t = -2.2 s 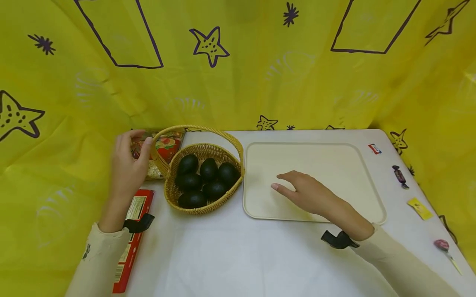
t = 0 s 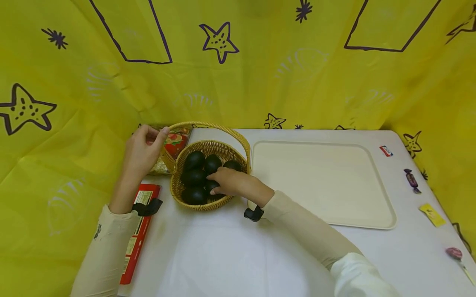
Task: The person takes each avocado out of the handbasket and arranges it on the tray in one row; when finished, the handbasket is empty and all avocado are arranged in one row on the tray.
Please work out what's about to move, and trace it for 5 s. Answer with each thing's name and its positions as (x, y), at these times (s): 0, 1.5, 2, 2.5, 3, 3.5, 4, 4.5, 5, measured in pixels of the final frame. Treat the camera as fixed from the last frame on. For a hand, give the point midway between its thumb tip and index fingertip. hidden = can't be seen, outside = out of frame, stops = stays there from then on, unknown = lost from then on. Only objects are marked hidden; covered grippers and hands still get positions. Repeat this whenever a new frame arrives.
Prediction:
dark green avocado: (211, 189) (214, 182) (220, 178) (247, 184) (274, 175) (270, 172) (261, 168) stops
right hand: (212, 186) (216, 182) (225, 178) (252, 184) (279, 177) (275, 172) (266, 168) stops

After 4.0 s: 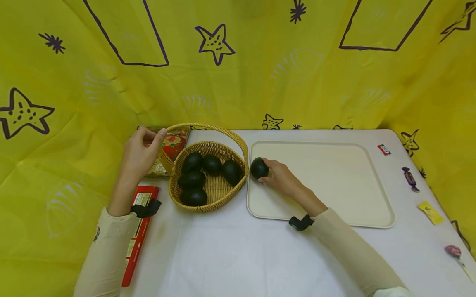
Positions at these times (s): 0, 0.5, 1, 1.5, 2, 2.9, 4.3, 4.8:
right hand: (264, 169) (261, 171) (262, 169) (258, 173) (244, 180) (197, 192) (194, 196) (193, 196)

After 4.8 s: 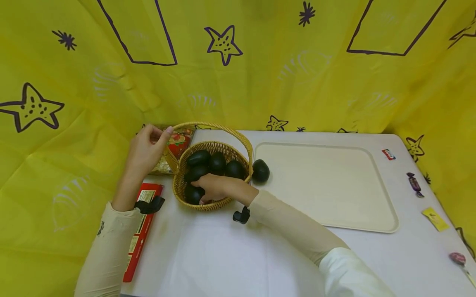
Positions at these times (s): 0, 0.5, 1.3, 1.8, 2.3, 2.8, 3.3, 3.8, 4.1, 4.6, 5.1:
dark green avocado: (194, 194) (196, 194) (195, 194) (198, 193) (219, 187) (273, 170) (287, 164) (283, 169) (280, 170) stops
right hand: (197, 194) (200, 193) (198, 195) (200, 191) (224, 186) (280, 171) (293, 163) (289, 169) (285, 171) stops

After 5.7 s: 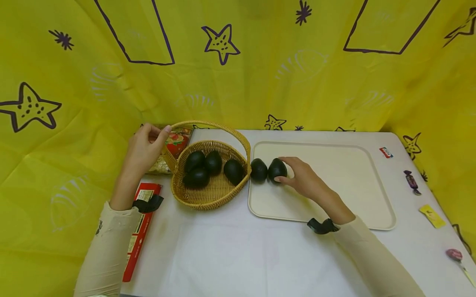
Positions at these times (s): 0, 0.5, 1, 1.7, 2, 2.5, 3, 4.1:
right hand: (281, 169) (252, 182) (216, 180) (199, 177) (200, 176) (197, 181) stops

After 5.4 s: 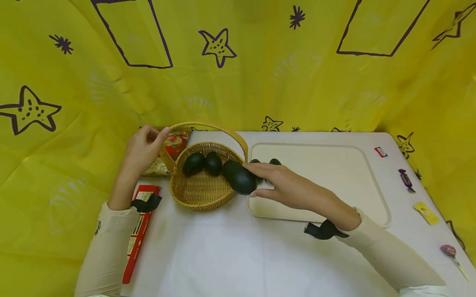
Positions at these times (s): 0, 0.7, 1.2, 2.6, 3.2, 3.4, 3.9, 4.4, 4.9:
dark green avocado: (242, 180) (290, 165) (296, 168) stops
dark green avocado: (228, 169) (228, 169) (228, 169) (228, 169) (228, 169) (228, 169) (228, 169) (223, 175) (219, 180)
right hand: (250, 181) (298, 166) (302, 170) (300, 173) (269, 182) (249, 187) (226, 176) stops

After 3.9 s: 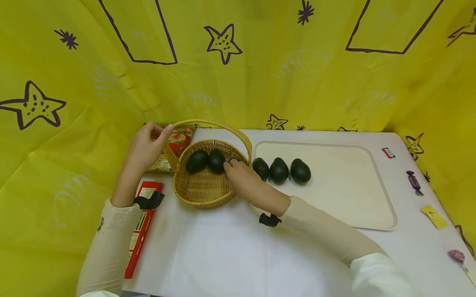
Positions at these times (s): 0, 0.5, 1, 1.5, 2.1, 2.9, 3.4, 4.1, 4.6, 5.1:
dark green avocado: (232, 163) (227, 172) (223, 180) (223, 178) (223, 178) (240, 188) (308, 167) (326, 170) (321, 170) (318, 172)
right hand: (229, 175) (231, 169) (230, 171) (229, 176) (228, 177) (244, 185) (314, 168) (333, 170) (327, 171) (324, 173)

